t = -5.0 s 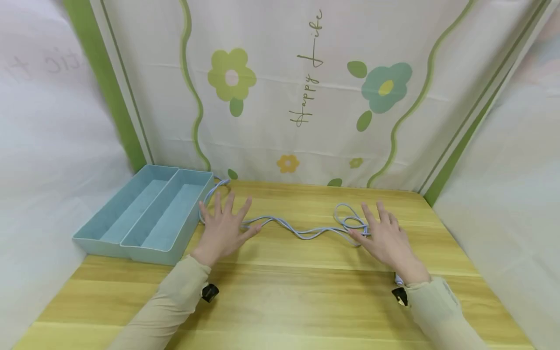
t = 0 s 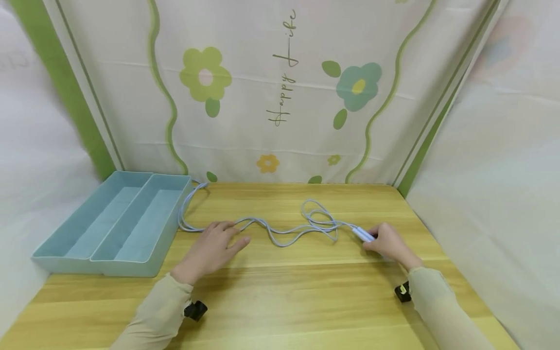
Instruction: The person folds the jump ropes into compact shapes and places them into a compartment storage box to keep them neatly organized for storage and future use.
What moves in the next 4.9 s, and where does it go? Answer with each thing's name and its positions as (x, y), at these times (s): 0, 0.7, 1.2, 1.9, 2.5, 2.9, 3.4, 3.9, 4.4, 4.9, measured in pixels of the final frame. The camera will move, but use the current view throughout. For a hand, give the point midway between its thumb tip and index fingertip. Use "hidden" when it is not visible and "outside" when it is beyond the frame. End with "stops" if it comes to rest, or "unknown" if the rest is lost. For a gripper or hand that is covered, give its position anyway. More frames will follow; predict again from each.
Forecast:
light blue jump rope: (312, 228) (311, 229) (315, 224) (305, 218) (302, 214) (296, 217) (298, 217) (309, 220) (306, 199) (315, 202)
left hand: (244, 238) (246, 239) (255, 232) (303, 215) (301, 223) (300, 228) (299, 239) (306, 245) (296, 220) (290, 214)
right hand: (365, 244) (364, 226) (340, 222) (319, 225) (317, 222) (320, 220) (341, 198) (347, 191) (340, 195) (311, 213)

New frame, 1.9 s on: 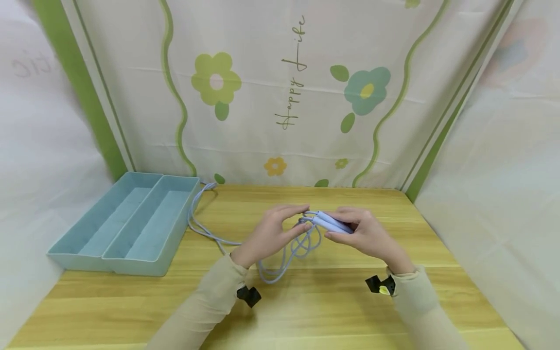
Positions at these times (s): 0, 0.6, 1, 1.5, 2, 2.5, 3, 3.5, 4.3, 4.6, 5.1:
light blue jump rope: (312, 221) (308, 217) (303, 220) (304, 221) (315, 224) (313, 203) (321, 206) (323, 210) (321, 208) (319, 208) (326, 213)
left hand: (310, 219) (308, 226) (307, 231) (305, 242) (313, 248) (302, 223) (297, 216) (303, 220) (314, 231) (312, 230) (317, 235)
right hand: (325, 228) (324, 225) (327, 223) (348, 202) (354, 195) (347, 198) (318, 217) (316, 217) stops

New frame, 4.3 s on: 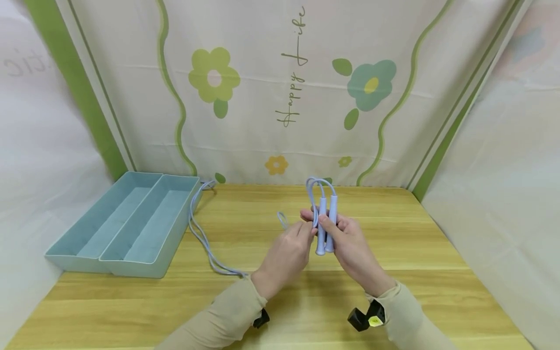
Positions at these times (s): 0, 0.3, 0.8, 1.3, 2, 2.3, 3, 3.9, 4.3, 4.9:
light blue jump rope: (322, 209) (320, 209) (328, 214) (340, 207) (349, 208) (343, 208) (316, 228) (297, 252) (299, 249) (295, 279)
left hand: (315, 233) (313, 232) (319, 236) (315, 234) (310, 235) (301, 234) (293, 234) (296, 239) (299, 243) (314, 235)
right hand: (314, 219) (311, 218) (313, 219) (327, 211) (342, 205) (336, 213) (322, 239) (308, 248) (314, 245) (325, 233)

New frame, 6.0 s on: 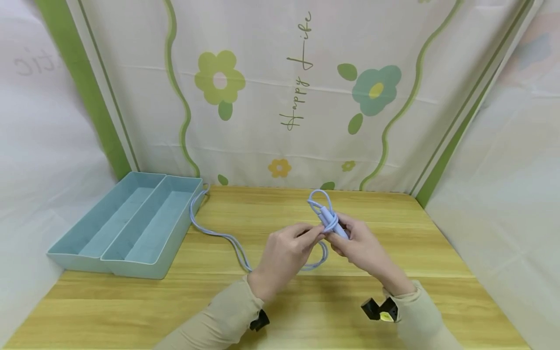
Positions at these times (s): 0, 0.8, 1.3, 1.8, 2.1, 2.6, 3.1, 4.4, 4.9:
light blue jump rope: (329, 221) (327, 221) (332, 217) (342, 211) (342, 211) (330, 220) (342, 212) (344, 218) (316, 254)
left hand: (325, 235) (327, 239) (323, 238) (321, 240) (321, 241) (318, 247) (322, 252) (314, 247) (303, 246)
right hand: (322, 229) (322, 233) (326, 230) (337, 222) (335, 220) (325, 231) (335, 224) (337, 233) (322, 273)

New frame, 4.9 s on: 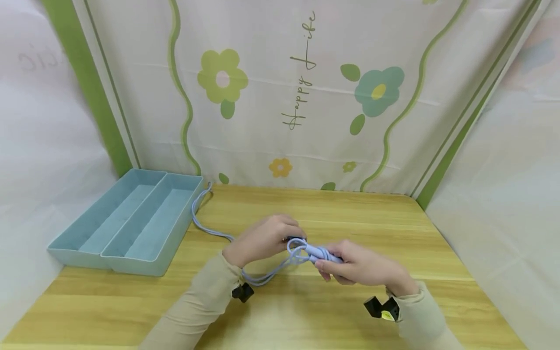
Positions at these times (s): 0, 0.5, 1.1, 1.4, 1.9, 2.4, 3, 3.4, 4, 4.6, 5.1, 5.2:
light blue jump rope: (316, 254) (316, 268) (315, 261) (317, 246) (313, 240) (344, 217) (346, 215) (345, 216) (339, 217) (348, 212) stops
left hand: (303, 246) (306, 260) (312, 255) (315, 248) (310, 242) (299, 229) (317, 260) (313, 259) (323, 269) (315, 246) (309, 238) (308, 236)
right hand: (322, 273) (315, 283) (318, 273) (310, 248) (313, 246) (340, 225) (342, 220) (338, 221) (333, 224) (338, 219) stops

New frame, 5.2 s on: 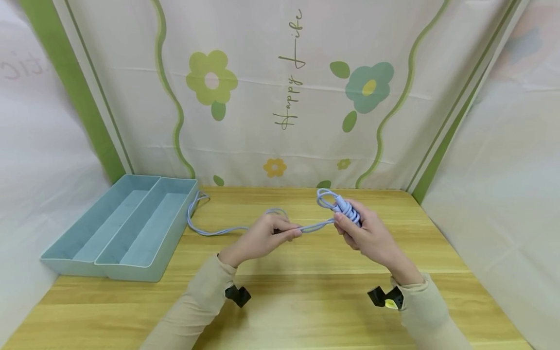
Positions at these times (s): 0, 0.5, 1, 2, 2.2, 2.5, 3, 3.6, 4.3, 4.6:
light blue jump rope: (344, 209) (343, 210) (341, 215) (330, 226) (329, 227) (318, 238) (311, 245) (309, 249) (312, 251) (314, 248)
left hand: (302, 236) (299, 230) (296, 225) (296, 233) (296, 234) (293, 229) (296, 228) (299, 231) (309, 241) (310, 241)
right hand: (335, 218) (335, 220) (333, 226) (324, 235) (323, 237) (311, 239) (304, 244) (300, 249) (300, 255) (299, 249)

